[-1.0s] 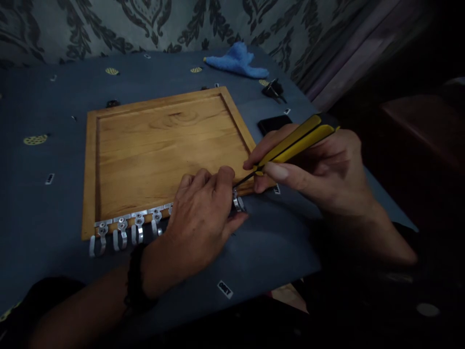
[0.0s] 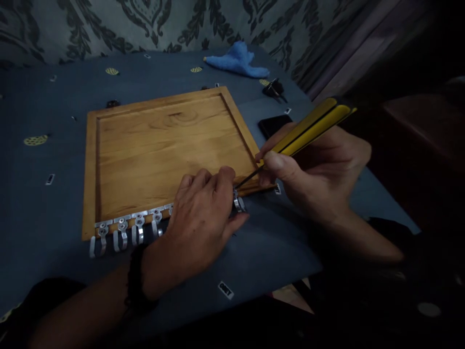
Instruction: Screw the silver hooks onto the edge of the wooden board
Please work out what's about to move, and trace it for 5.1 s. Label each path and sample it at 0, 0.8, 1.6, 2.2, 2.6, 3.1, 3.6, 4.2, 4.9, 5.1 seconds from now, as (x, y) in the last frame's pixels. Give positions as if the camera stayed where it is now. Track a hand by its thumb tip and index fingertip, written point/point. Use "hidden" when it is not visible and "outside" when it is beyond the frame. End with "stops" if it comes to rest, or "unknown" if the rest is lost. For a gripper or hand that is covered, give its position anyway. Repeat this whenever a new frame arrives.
yellow and black screwdriver: (299, 137) (290, 142) (287, 143) (297, 136) (291, 139) (288, 150) (282, 139) (285, 138) (296, 138) (290, 141)
right hand: (257, 155)/(264, 159) (250, 162)/(255, 158) (247, 169)/(263, 171) (255, 153)/(262, 153) (251, 156)/(256, 156) (242, 177)/(253, 182) (249, 167)/(246, 154) (241, 169)/(254, 160) (245, 167)/(258, 161) (242, 172)/(255, 165)

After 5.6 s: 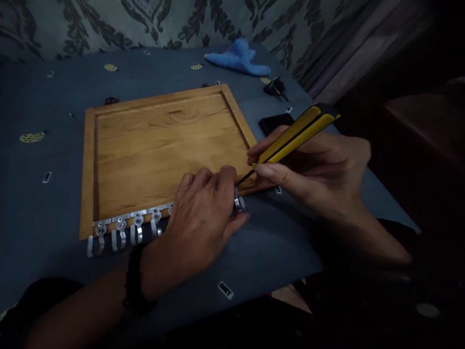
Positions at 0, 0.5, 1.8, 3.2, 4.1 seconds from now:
yellow and black screwdriver: (290, 140) (294, 144) (299, 138) (301, 136) (303, 147)
right hand: (250, 168)/(254, 166) (244, 175)/(260, 170) (295, 146)/(276, 123) (284, 143)/(285, 129) (267, 164)/(279, 132)

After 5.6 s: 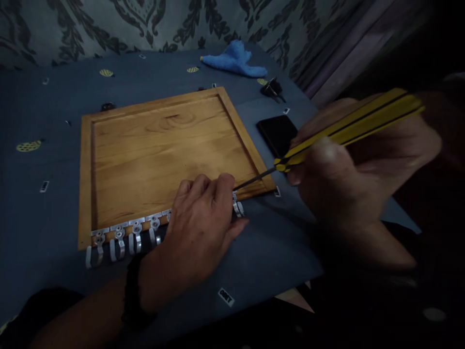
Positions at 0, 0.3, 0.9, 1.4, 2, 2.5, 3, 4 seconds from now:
yellow and black screwdriver: (336, 134) (305, 149) (296, 155) (289, 151) (292, 154) (294, 155) (318, 146) (300, 162)
right hand: (306, 145)/(301, 167) (267, 155)/(286, 163) (262, 169)/(275, 163) (260, 168)/(262, 155) (249, 179)/(269, 168) (251, 174)/(273, 171) (276, 154)/(286, 178) (254, 174)/(278, 181)

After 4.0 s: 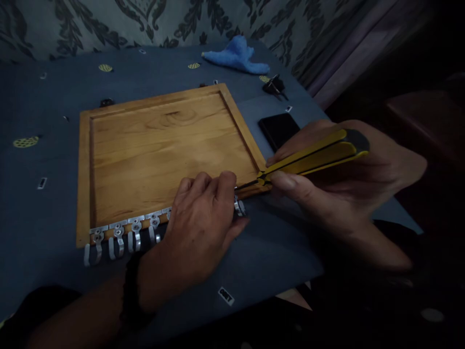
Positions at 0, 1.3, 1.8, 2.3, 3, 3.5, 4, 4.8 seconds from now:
yellow and black screwdriver: (307, 159) (305, 159) (309, 153) (308, 158) (304, 155) (300, 163) (300, 160) (310, 148)
right hand: (258, 171)/(283, 179) (251, 180)/(285, 188) (251, 176)/(282, 180) (253, 180)/(281, 183) (250, 177)/(280, 178) (253, 178)/(270, 180) (254, 177)/(263, 178) (263, 159)/(268, 160)

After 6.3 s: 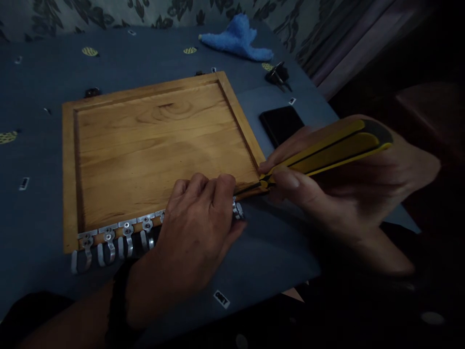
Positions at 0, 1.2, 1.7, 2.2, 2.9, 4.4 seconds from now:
yellow and black screwdriver: (320, 155) (355, 177) (350, 176) stops
left hand: (236, 214)/(234, 194) (233, 214)/(232, 201) (235, 214)/(234, 199) (236, 214)/(234, 196) (235, 213)/(233, 196) (231, 218)/(235, 184)
right hand: (255, 171)/(273, 180) (293, 176)/(307, 208) (288, 176)/(295, 198) (286, 179)/(295, 191) (279, 203)/(304, 199) (277, 183)/(299, 202)

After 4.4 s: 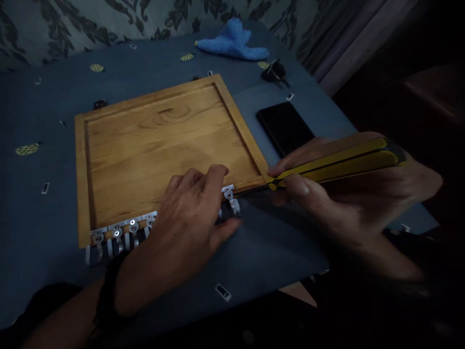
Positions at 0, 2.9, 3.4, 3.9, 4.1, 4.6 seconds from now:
yellow and black screwdriver: (327, 166) hidden (312, 164) (317, 164) (315, 163) (323, 161)
small metal screw: (62, 123) hidden hidden hidden (78, 137) (203, 179)
left hand: (229, 214)/(230, 181) (53, 136)/(46, 135) unknown

